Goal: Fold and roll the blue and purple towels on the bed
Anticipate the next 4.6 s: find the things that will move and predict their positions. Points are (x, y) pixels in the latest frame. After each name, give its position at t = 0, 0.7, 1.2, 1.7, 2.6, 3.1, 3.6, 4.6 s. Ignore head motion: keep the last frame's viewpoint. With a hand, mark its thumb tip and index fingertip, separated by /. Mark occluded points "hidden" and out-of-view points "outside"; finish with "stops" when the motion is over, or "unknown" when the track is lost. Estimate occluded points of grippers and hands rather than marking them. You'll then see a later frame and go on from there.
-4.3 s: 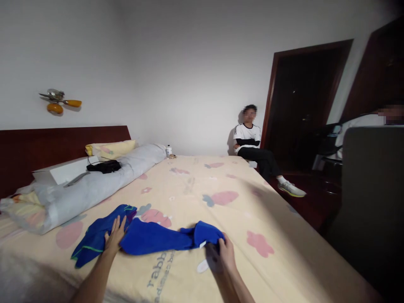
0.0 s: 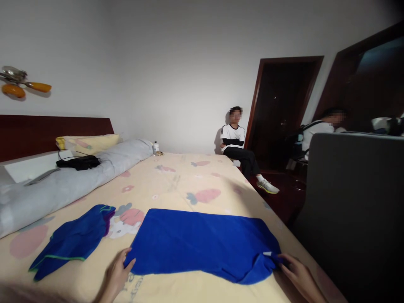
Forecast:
plain blue towel with white tag: (203, 243) (207, 250) stops
left hand: (132, 258)/(131, 252) (126, 265)/(122, 266) (165, 250)/(171, 238) (168, 261)/(166, 244) (131, 272)/(131, 254) (194, 229)/(194, 217) (158, 217)/(156, 210) (136, 265)/(132, 247)

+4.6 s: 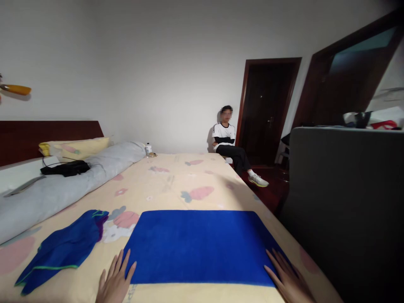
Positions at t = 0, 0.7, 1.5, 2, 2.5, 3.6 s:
left hand: (133, 265)/(128, 249) (166, 254)/(165, 236) (152, 264)/(150, 246) (173, 258)/(171, 242) (166, 253)/(166, 236) (156, 235)/(157, 223)
right hand: (267, 267)/(267, 249) (209, 251)/(211, 233) (251, 257)/(251, 239) (222, 253)/(222, 236) (224, 241)/(228, 226) (231, 231)/(233, 220)

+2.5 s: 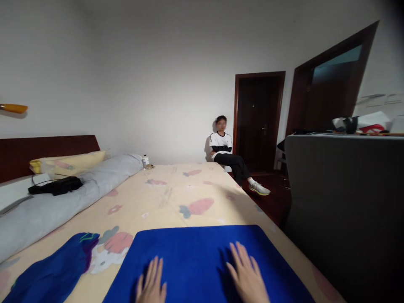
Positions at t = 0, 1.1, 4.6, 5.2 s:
plain blue towel with white tag: (201, 267) (201, 267) (190, 262) (185, 235)
left hand: (162, 282)/(162, 260) (151, 260)/(153, 244) (181, 195)/(181, 196) (143, 195)/(145, 190)
right hand: (228, 263)/(231, 244) (234, 250)/(236, 236) (240, 267)/(240, 258) (226, 192)/(224, 190)

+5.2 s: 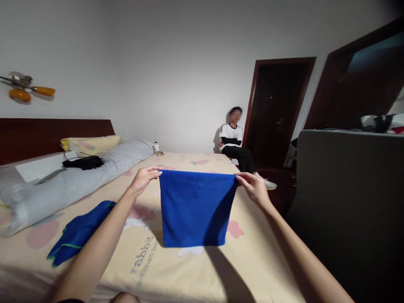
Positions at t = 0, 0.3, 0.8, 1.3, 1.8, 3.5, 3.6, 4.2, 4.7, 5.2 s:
plain blue towel with white tag: (196, 208) (196, 210) (193, 205) (191, 206) (192, 204) (192, 235) stops
left hand: (163, 173)/(163, 170) (160, 174)/(159, 175) (157, 170)/(155, 174) (158, 168)/(155, 178) (161, 174)/(157, 176) (154, 266)/(162, 265) (167, 256)/(177, 246) (173, 262)/(173, 243) (182, 249)/(180, 236) (181, 244)/(179, 231)
right hand: (236, 176)/(233, 176) (232, 173)/(231, 177) (229, 170)/(235, 183) (227, 171)/(227, 178) (221, 176)/(224, 179) (227, 268)/(223, 259) (213, 255)/(209, 242) (211, 259)/(213, 241) (194, 240)/(197, 230) (201, 212)/(204, 206)

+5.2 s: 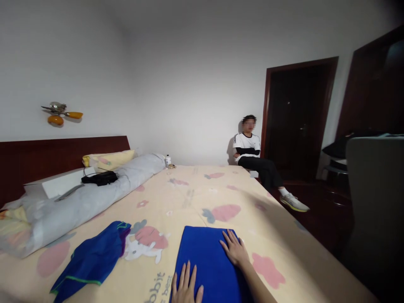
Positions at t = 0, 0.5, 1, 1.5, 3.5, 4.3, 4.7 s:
plain blue towel with white tag: (210, 268) (210, 268) (210, 268) (210, 268) (212, 278) (213, 274) (212, 272)
left hand: (199, 286)/(196, 266) (207, 285)/(208, 265) (185, 295)/(188, 272) (197, 241)/(195, 231) outside outside/(212, 292) outside/(185, 291)
right hand: (221, 241)/(224, 232) (209, 289)/(207, 268) (233, 276)/(235, 258) (219, 241)/(222, 232) outside outside/(210, 293) outside/(243, 300)

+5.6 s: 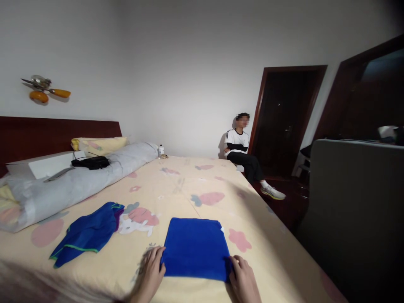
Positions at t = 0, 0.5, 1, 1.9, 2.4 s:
left hand: (160, 261)/(167, 247) (173, 279)/(181, 256) (156, 273)/(173, 260) (177, 251)/(182, 235) (171, 267)/(176, 245)
right hand: (233, 269)/(226, 258) (221, 281)/(216, 261) (229, 280)/(224, 266) (215, 255)/(210, 240) (217, 269)/(213, 250)

